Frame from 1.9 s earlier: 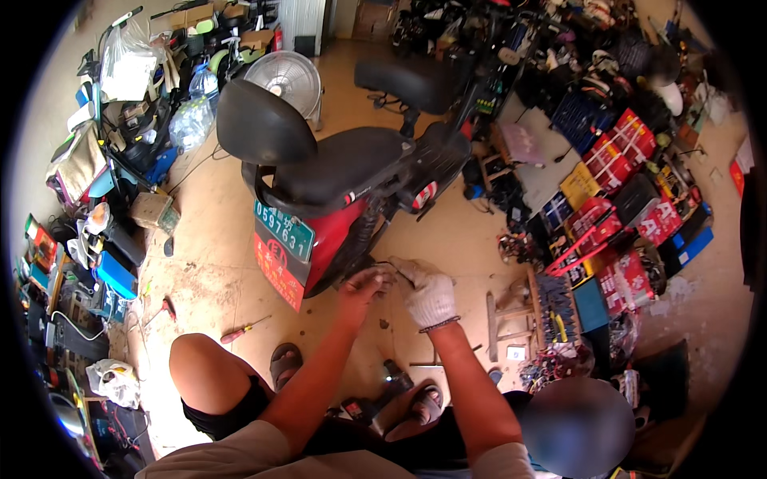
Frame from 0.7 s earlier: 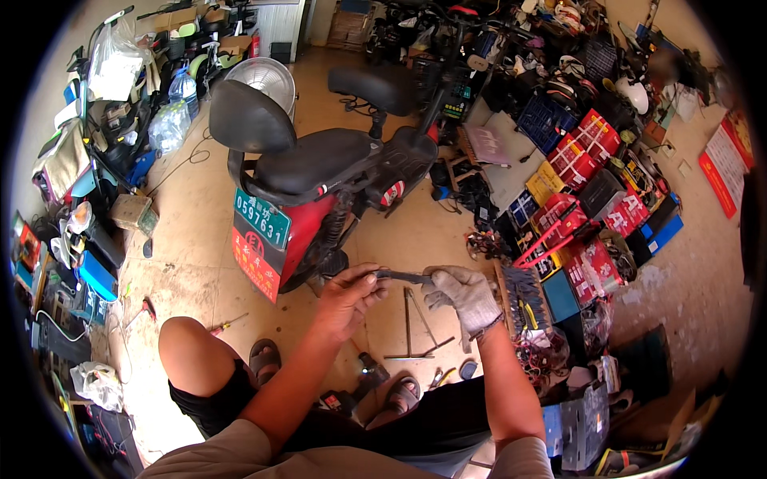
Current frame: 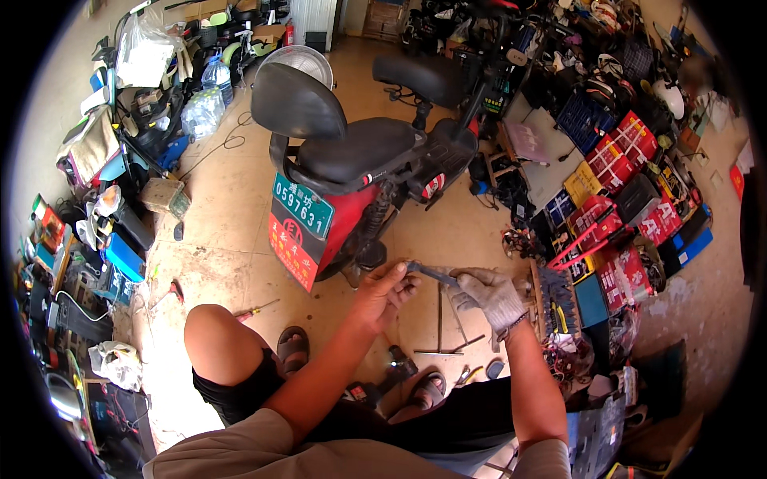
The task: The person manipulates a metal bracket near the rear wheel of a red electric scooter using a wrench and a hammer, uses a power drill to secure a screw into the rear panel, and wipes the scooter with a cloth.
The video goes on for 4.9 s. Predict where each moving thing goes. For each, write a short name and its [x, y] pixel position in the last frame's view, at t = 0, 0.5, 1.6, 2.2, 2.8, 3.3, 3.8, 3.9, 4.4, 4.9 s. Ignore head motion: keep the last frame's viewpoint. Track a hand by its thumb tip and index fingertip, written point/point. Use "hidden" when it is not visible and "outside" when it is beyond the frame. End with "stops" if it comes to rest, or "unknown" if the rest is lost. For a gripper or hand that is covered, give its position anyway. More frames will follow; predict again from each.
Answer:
flat dark metal bracket: [435, 275] [433, 273] [439, 297] [419, 295] [405, 282] [414, 293] [389, 290] [389, 297] [402, 300] [337, 277]
left hand: [400, 268]/[407, 263] [334, 266]/[334, 259] [332, 242]/[342, 235] [326, 258]/[328, 250] [386, 282]/[393, 271] [397, 279]/[407, 272] [391, 291]/[396, 286] [391, 295]/[394, 292] [399, 302]/[401, 300] [334, 285]/[340, 282]
right hand: [465, 278]/[455, 276] [462, 276]/[453, 278] [465, 300]/[457, 301] [443, 298]/[434, 301] [432, 290]/[422, 288] [427, 312]/[425, 304] [506, 274]/[514, 256] [560, 269]/[561, 257] [483, 391]/[484, 389] [447, 400]/[451, 397]

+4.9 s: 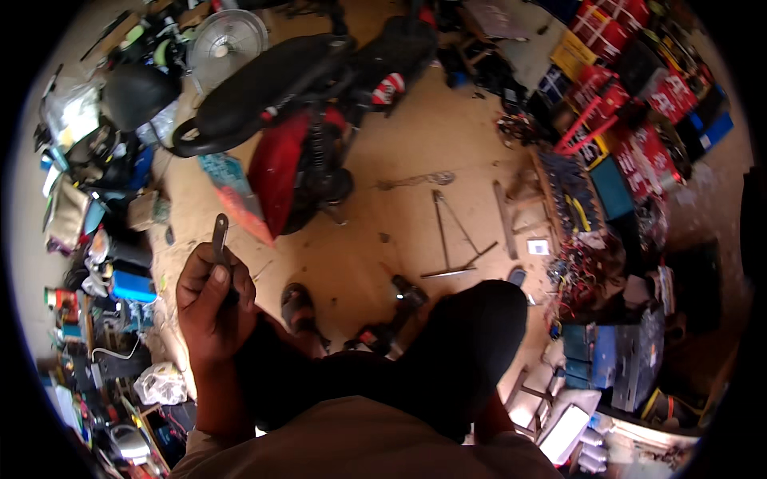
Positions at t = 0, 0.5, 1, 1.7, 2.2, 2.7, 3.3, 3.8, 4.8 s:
flat dark metal bracket: [221, 254] [331, 264] [378, 250] [403, 241] [400, 247] [402, 249] [401, 250] [398, 244] [390, 224]
claw hammer: hidden hidden [500, 317] [446, 258] [427, 229] [426, 241] [424, 243] [486, 291] [498, 312]
left hand: [216, 266]/[229, 256] [327, 273]/[333, 266] [374, 250]/[376, 245] [397, 240]/[395, 240] [398, 244]/[392, 245] [401, 246]/[394, 245] [396, 246]/[391, 248] [401, 249]/[397, 244] [397, 227]/[392, 230]
right hand: [467, 323]/[471, 319] [483, 327]/[488, 324] [498, 335]/[502, 332] [445, 280]/[448, 275] [431, 247]/[435, 245] [429, 252]/[437, 257] [426, 252]/[435, 261] [481, 299]/[472, 308] [461, 250]/[465, 214]

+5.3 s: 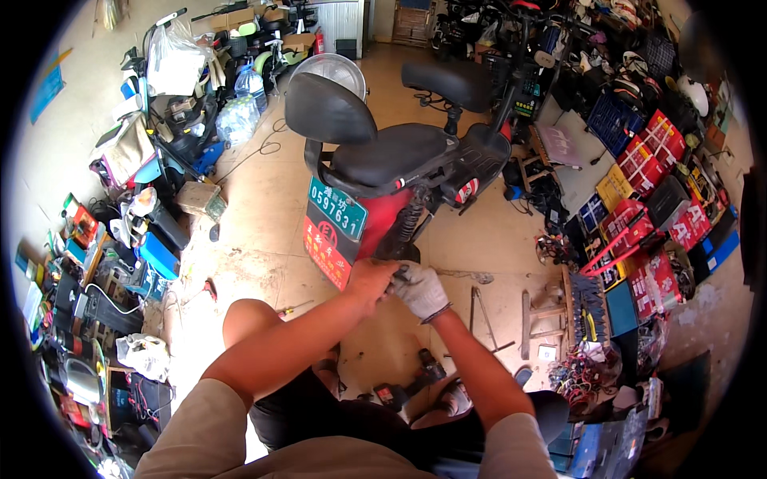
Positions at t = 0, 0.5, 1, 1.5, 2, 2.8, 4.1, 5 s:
left hand: [398, 265]/[394, 271] [388, 266]/[384, 271] [406, 343]/[405, 331] [392, 341]/[402, 323] [386, 345]/[402, 326] [392, 340]/[404, 325] stops
right hand: [392, 282]/[387, 272] [382, 276]/[375, 271] [377, 264]/[371, 264] [364, 265]/[362, 260] [368, 261]/[362, 252] [347, 259]/[345, 254] [368, 254]/[355, 250] [355, 252]/[350, 250]

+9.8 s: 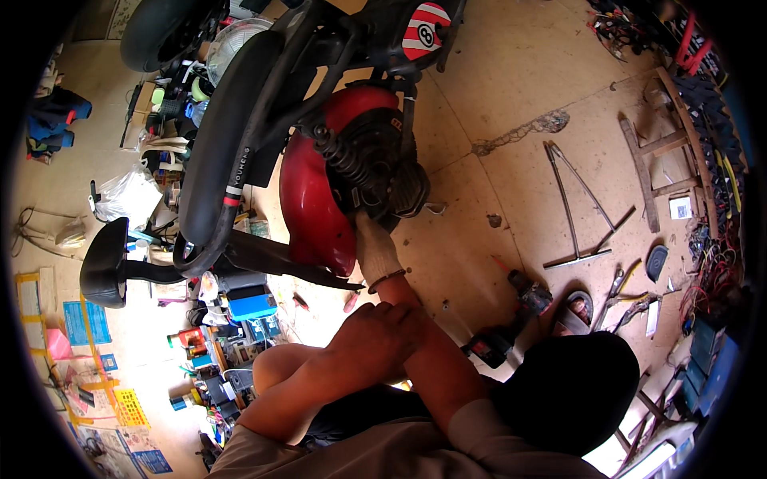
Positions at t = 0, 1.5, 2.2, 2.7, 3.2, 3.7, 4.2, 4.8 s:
flat dark metal bracket: hidden hidden hidden hidden hidden hidden [326, 315] [314, 355]
left hand: [409, 346]/[418, 321] [409, 349]/[415, 322] [410, 350]/[413, 321] [410, 350]/[413, 322] [412, 350]/[412, 319] [377, 313]/[366, 280] [316, 331]/[326, 311] [303, 374]/[302, 349]
right hand: [363, 212]/[343, 220] [355, 219]/[345, 217] [352, 224]/[349, 216] [353, 223]/[349, 216] [376, 210]/[374, 201] [410, 216]/[381, 195] [351, 328]/[332, 290] [346, 368]/[339, 316]

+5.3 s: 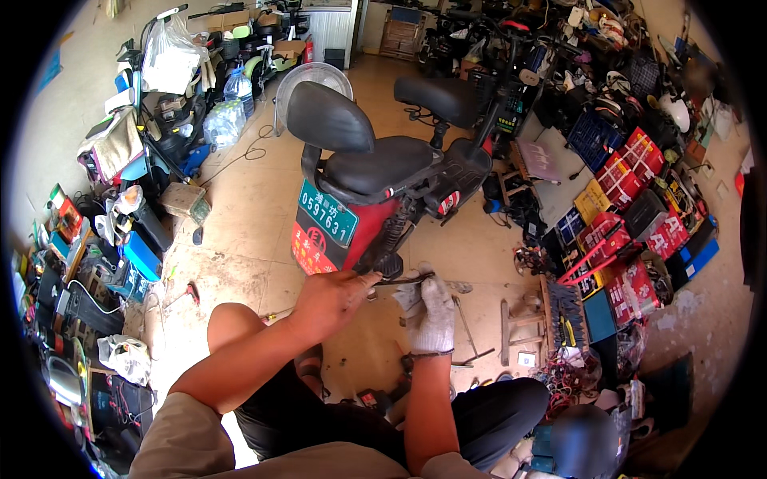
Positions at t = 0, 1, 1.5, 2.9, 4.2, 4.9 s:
flat dark metal bracket: [393, 281] [395, 287] [389, 287] [388, 294] [358, 269] [369, 279]
left hand: [364, 294]/[376, 275] [386, 301]/[381, 287] [388, 297]/[384, 285] [375, 304]/[382, 299] [361, 282]/[367, 279] [368, 293]/[372, 290]
right hand: [430, 283]/[422, 267] [437, 282]/[428, 273] [426, 284]/[418, 276] [425, 282]/[413, 281] [340, 368]/[342, 366] [351, 372]/[358, 371]

